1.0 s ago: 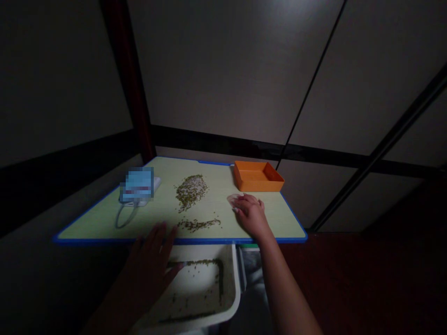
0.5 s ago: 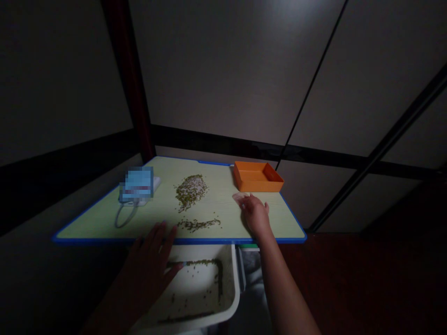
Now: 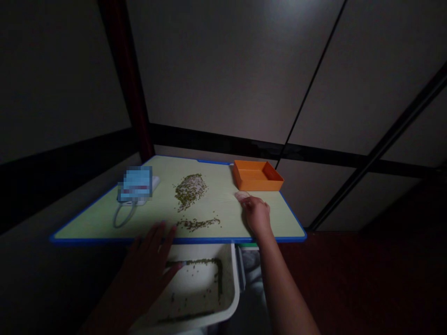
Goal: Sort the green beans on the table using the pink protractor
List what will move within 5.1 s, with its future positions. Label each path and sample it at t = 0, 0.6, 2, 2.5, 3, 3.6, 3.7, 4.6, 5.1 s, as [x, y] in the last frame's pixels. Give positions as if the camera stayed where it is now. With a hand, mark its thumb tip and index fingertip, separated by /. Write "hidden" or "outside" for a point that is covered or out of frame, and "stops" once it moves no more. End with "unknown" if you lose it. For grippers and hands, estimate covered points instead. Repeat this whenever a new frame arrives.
pink translucent protractor: [242, 197] [224, 202] [229, 214] [230, 216] [230, 218] [230, 221] stops
right hand: [245, 204]/[241, 202] [230, 214]/[221, 205] [234, 214]/[232, 217] [236, 214]/[231, 208] [236, 214]/[230, 210] [236, 217]/[230, 212] [236, 217]/[231, 212] [238, 212]/[233, 211] [236, 216]/[232, 215]

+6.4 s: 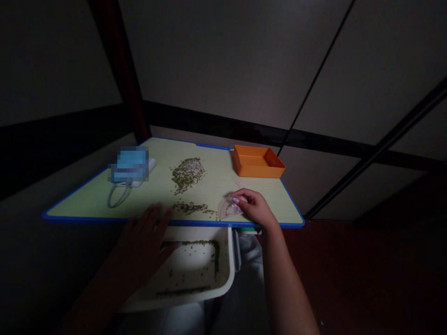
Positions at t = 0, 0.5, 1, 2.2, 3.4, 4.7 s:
right hand: [233, 201]/[230, 198] [233, 201]/[230, 197] [232, 205]/[228, 198] [231, 205]/[230, 199] [231, 206]/[228, 200] [228, 208]/[232, 206]

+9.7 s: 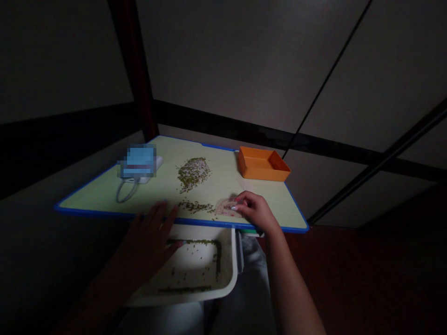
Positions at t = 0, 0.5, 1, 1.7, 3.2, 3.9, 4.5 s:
right hand: [233, 208]/[235, 205] [231, 211]/[235, 208] [232, 211]/[235, 208] [229, 211]/[231, 206] [235, 203]/[238, 203] [241, 195]/[242, 199] [239, 197]/[239, 200]

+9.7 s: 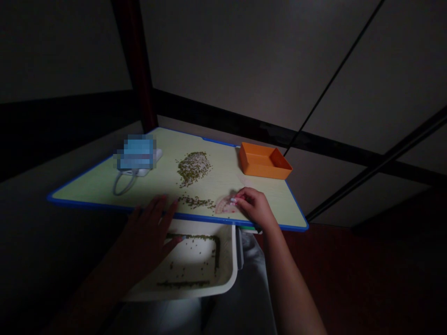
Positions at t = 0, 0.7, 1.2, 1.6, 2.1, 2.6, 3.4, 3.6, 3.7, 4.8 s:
pink translucent protractor: [226, 205] [227, 200] [226, 199] [226, 197] [226, 196] [238, 185] [219, 178] [220, 182] [220, 182] [243, 177]
right hand: [234, 199]/[236, 201] [236, 197]/[239, 200] [235, 196]/[239, 199] [236, 195]/[239, 197] [235, 194]/[240, 197] [245, 184]/[250, 188] [224, 177]/[229, 180] [225, 181]/[230, 184] [225, 182]/[230, 184] [245, 173]/[249, 178]

